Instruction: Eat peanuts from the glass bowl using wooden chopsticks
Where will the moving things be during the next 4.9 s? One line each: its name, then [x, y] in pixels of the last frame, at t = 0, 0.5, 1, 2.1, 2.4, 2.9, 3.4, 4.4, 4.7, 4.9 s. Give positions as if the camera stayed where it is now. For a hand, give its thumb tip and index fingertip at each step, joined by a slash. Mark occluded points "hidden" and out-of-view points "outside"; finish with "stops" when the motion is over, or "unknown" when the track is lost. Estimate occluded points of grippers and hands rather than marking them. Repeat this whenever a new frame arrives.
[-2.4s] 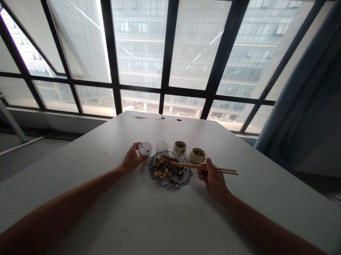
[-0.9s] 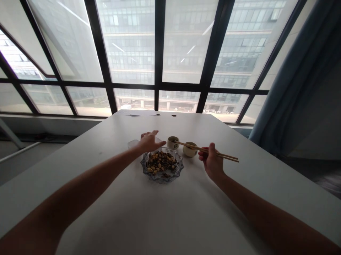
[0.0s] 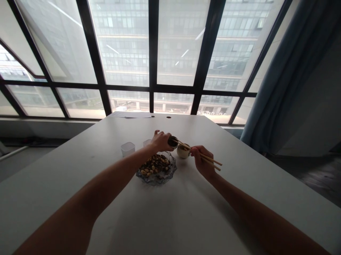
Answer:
pair of wooden chopsticks: [198, 153] [199, 159] [192, 160] [188, 169] [193, 158] [190, 151] [182, 160] [187, 154] [178, 163] [180, 164]
left hand: [174, 149]/[171, 138] [171, 151]/[166, 142] [133, 145]/[132, 141] [133, 155]/[127, 144] [132, 156]/[129, 145] stops
right hand: [193, 148]/[190, 151] [192, 149]/[187, 161] [188, 152]/[183, 161] [185, 163]/[182, 166] [191, 152]/[186, 154] [185, 144]/[184, 148] [174, 149]/[176, 164] [175, 149]/[176, 157] [167, 159]/[172, 169] [168, 159]/[172, 169]

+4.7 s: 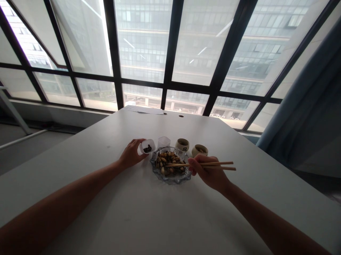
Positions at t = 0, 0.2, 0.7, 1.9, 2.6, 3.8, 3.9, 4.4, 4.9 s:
pair of wooden chopsticks: [200, 165] [202, 166] [201, 165] [207, 163] [205, 155] [214, 164] [213, 168] [199, 156] [197, 149]
right hand: [189, 160]/[191, 170] [190, 159]/[192, 171] [190, 158]/[192, 170] [194, 156]/[195, 167] [204, 143]/[201, 154] [204, 152]/[202, 160] [200, 160]/[200, 168] [190, 147]/[186, 156] [185, 140]/[182, 151]

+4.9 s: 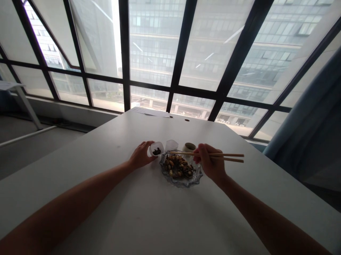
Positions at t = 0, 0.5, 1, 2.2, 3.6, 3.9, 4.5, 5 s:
pair of wooden chopsticks: [208, 155] [216, 164] [212, 162] [212, 160] [186, 161] [211, 154] [208, 163] [211, 163]
right hand: [197, 145]/[192, 155] [205, 155]/[203, 167] [201, 156]/[200, 165] [206, 150]/[205, 160] [178, 157]/[179, 162] [205, 144]/[200, 154] [200, 155]/[201, 166] [200, 156]/[203, 167]

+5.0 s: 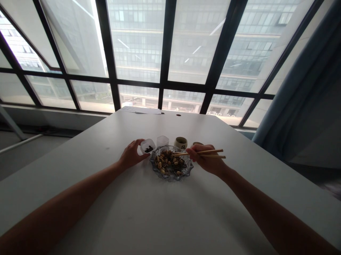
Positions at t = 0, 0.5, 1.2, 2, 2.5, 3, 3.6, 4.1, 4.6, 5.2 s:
pair of wooden chopsticks: [198, 154] [199, 152] [211, 147] [224, 140] [225, 139] [218, 147] [215, 147] [207, 147] [208, 154] [207, 153]
cream ceramic cup with dark marking: [181, 143] [181, 143] [181, 143] [181, 143] [182, 143] [188, 139] [186, 144] [182, 144] stops
empty clear plastic cup: [163, 142] [163, 142] [163, 142] [167, 136] [162, 141] stops
left hand: [148, 154]/[144, 142] [148, 153]/[144, 142] [149, 145]/[141, 133] [168, 142]/[169, 128] [186, 145]/[177, 134] [189, 147]/[187, 135] [190, 150]/[181, 141] [151, 135]/[148, 132] [151, 145]/[142, 134] [151, 144]/[141, 134]
right hand: [187, 149]/[192, 159] [190, 146]/[193, 157] [201, 138]/[201, 149] [217, 128]/[211, 140] [218, 128]/[212, 139] [208, 139]/[210, 148] [206, 134]/[206, 151] [199, 138]/[197, 150] [194, 148]/[200, 161] [192, 148]/[197, 159]

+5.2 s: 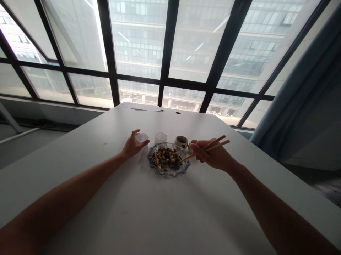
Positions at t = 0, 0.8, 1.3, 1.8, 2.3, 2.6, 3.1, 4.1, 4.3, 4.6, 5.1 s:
pair of wooden chopsticks: [205, 150] [212, 142] [212, 144] [208, 143] [177, 143] [183, 144] [189, 151] [204, 165] [204, 170] [202, 168] [201, 167]
left hand: [149, 141]/[140, 131] [149, 145]/[145, 133] [149, 146]/[147, 134] stops
right hand: [190, 145]/[195, 157] [205, 129]/[202, 143] [202, 132]/[200, 145] [204, 131]/[197, 142] [169, 137]/[169, 145] [177, 138]/[175, 145] unknown

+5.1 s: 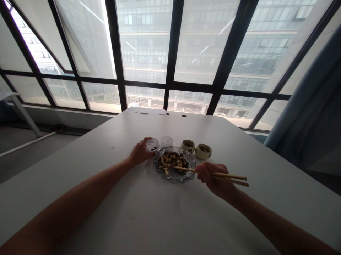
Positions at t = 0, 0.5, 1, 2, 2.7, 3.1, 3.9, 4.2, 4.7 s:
pair of wooden chopsticks: [210, 174] [206, 163] [205, 164] [208, 159] [191, 152] [193, 158] [210, 151] [196, 156] [198, 154]
right hand: [198, 165]/[199, 178] [210, 151]/[202, 161] [209, 150]/[202, 162] [214, 148]/[204, 157] [182, 143]/[183, 153] [185, 150]/[187, 162] [202, 136]/[203, 153] [188, 148]/[189, 160] [188, 149]/[193, 159]

